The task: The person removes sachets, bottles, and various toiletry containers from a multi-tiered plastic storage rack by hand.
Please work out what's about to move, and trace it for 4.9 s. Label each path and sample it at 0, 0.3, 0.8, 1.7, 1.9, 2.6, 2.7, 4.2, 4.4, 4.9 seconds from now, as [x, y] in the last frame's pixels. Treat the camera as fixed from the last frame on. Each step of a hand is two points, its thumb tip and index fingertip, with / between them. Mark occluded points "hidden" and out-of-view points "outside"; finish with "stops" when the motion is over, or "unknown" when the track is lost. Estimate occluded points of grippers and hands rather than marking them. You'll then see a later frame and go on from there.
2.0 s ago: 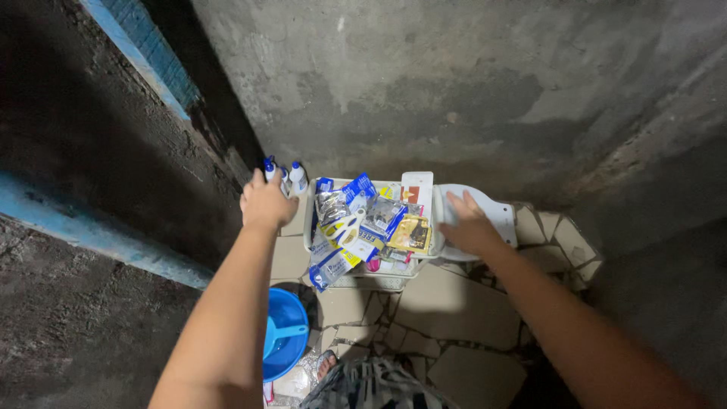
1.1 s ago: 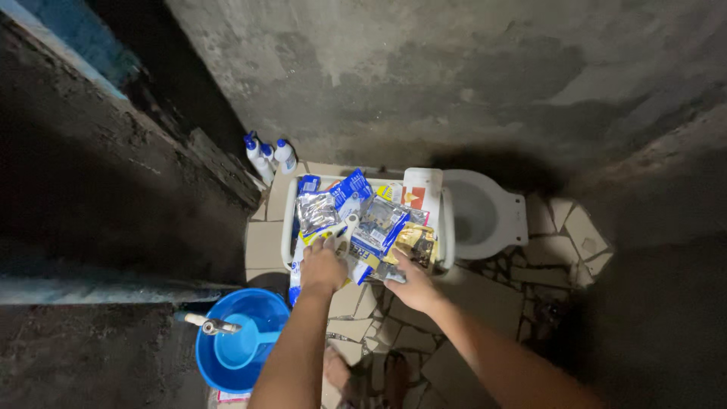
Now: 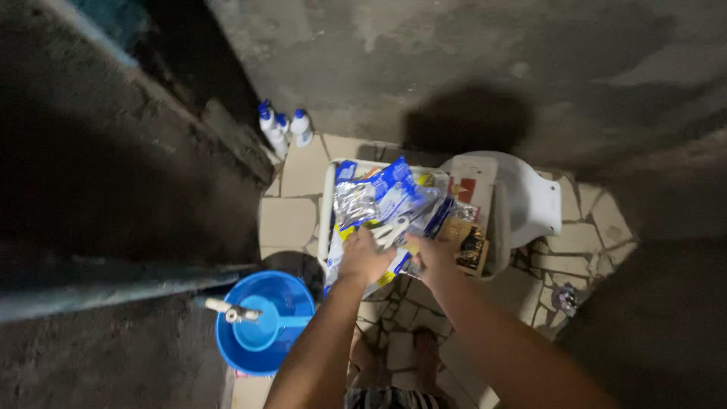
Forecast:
white-handled scissors: [391, 232] [386, 228] [346, 240] [314, 313] [326, 314] [338, 301] [339, 305] hidden hidden hidden
silver and blue sachet strip with FREE label: [420, 227] [418, 221] [386, 257] [344, 338] [355, 330] [358, 298] [357, 299] [376, 330] stops
bunch of blue Head & Shoulders sachets: [369, 204] [369, 204] [369, 204] [369, 204] [369, 204] [369, 204] [369, 204] [369, 204] [382, 192] [381, 180]
left hand: [393, 251]/[367, 234] [395, 250]/[369, 242] [375, 273]/[346, 269] [330, 351]/[312, 351] [339, 342]/[324, 341] [346, 317]/[330, 321] [347, 318]/[331, 323] [354, 251]/[343, 235] [385, 224]/[361, 202] [366, 188]/[364, 178]
right hand: [406, 233]/[411, 233] [411, 229]/[412, 222] [407, 278]/[386, 241] [350, 344]/[334, 319] [358, 332]/[348, 313] [362, 296]/[360, 284] [360, 295]/[359, 284] [391, 279]/[381, 269] [412, 224]/[398, 204] [413, 202]/[409, 166]

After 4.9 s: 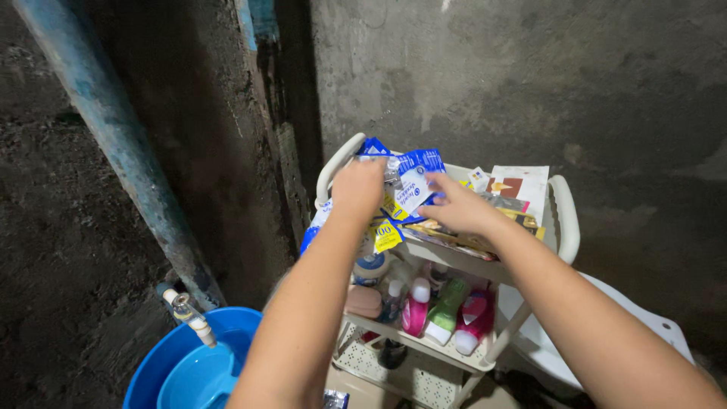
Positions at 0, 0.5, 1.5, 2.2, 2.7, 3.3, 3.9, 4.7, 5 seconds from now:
bunch of blue Head & Shoulders sachets: [395, 199] [394, 196] [404, 196] [331, 203] [305, 296] outside outside stops
small white and pink soap box: hidden hidden [409, 140] hidden hidden [261, 357] outside outside outside
left hand: [375, 178]/[376, 171] [382, 169]/[379, 165] [398, 182]/[386, 156] [309, 198]/[302, 182] [244, 292]/[280, 281] [276, 364]/[268, 357] outside outside [153, 396]/[146, 375]
right hand: [421, 213]/[426, 180] [429, 213]/[432, 178] [436, 200]/[438, 184] [363, 183]/[359, 159] [320, 277]/[318, 268] [340, 374]/[336, 366] outside outside [141, 402]/[136, 378]

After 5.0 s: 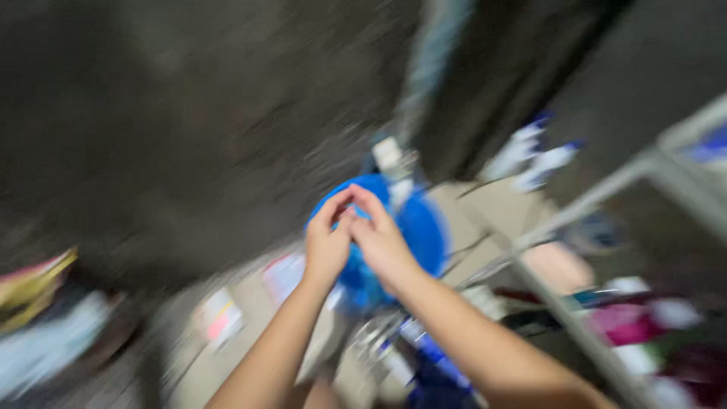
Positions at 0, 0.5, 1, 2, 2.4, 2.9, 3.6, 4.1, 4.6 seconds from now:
single blue shampoo sachet: [711, 145] [711, 145] [711, 145] outside outside outside [295, 213] [188, 318] [202, 331]
single gold and black sachet: hidden hidden outside outside outside outside [323, 251] [216, 330] [234, 335]
left hand: [348, 217]/[347, 196] outside outside outside outside outside [300, 244]/[305, 228] [201, 322]/[163, 315] [392, 187]/[393, 141]
right hand: [350, 217]/[347, 193] outside outside outside outside outside [359, 222]/[338, 224] [284, 264]/[271, 273] [398, 177]/[403, 158]

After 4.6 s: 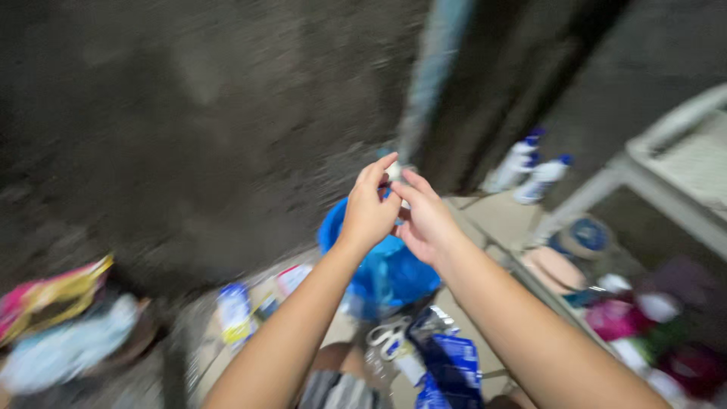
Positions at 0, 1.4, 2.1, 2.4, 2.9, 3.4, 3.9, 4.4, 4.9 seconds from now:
gold and black sachet strip: hidden outside outside outside [697, 177] [576, 173] [491, 169] [368, 193] [243, 307]
left hand: [394, 191]/[394, 155] outside outside outside [658, 128]/[660, 121] [557, 142]/[558, 146] [468, 193]/[470, 180] [356, 238]/[359, 228] [233, 327]/[236, 315]
right hand: [398, 183]/[404, 170] outside outside outside [690, 168]/[665, 158] [572, 203]/[569, 183] [496, 220]/[490, 202] [393, 217]/[382, 213] [275, 293]/[272, 288]

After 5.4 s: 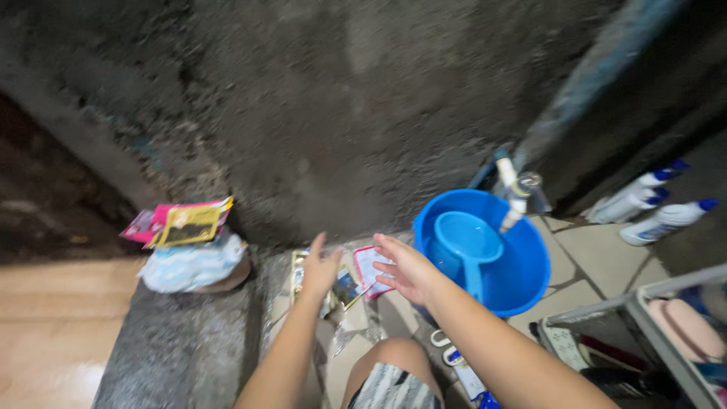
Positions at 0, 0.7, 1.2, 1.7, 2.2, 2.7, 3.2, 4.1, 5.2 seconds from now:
pink and silver Sunsilk sachets: outside outside outside outside outside [608, 296] [505, 407] stops
left hand: [342, 246]/[323, 228] outside outside outside outside [693, 312]/[703, 312] outside outside outside
right hand: [382, 239]/[377, 239] outside outside outside outside [720, 361]/[716, 323] outside outside outside

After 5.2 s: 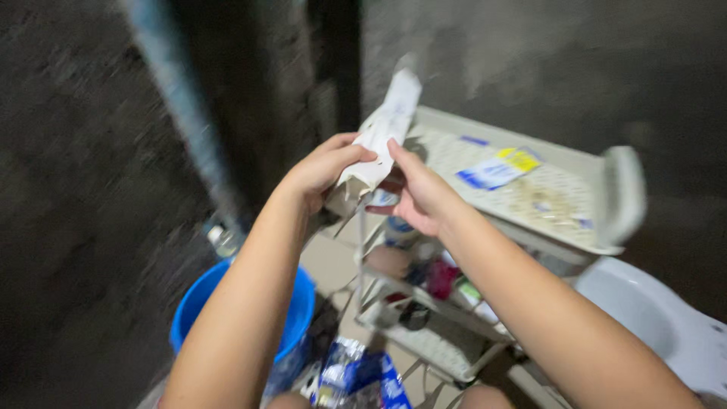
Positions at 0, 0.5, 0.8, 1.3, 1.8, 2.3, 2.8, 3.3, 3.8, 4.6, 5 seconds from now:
flattened white and brown carton: [381, 134] [237, 212] [145, 326] outside outside hidden hidden hidden hidden hidden hidden
white, blue and yellow shampoo sachet: [498, 169] [498, 169] [498, 169] [498, 169] [498, 169] [498, 169] [498, 169] [446, 151] [461, 167] [453, 162] [534, 152]
left hand: [372, 150]/[376, 141] [236, 249]/[247, 214] [164, 369]/[153, 333] outside [281, 211]/[275, 175] [493, 161]/[485, 141] [552, 212]/[572, 191] [509, 149]/[499, 121] [488, 163]/[439, 132] [471, 161]/[470, 141] [539, 115]/[536, 102]
right hand: [392, 142]/[374, 148] [263, 236]/[290, 208] [181, 331]/[178, 326] [159, 384]/[159, 392] [289, 204]/[277, 193] [593, 133]/[562, 115] [603, 146]/[574, 115] [595, 146]/[571, 114] [582, 149]/[563, 124] [545, 171]/[555, 126] [544, 132]/[542, 125]

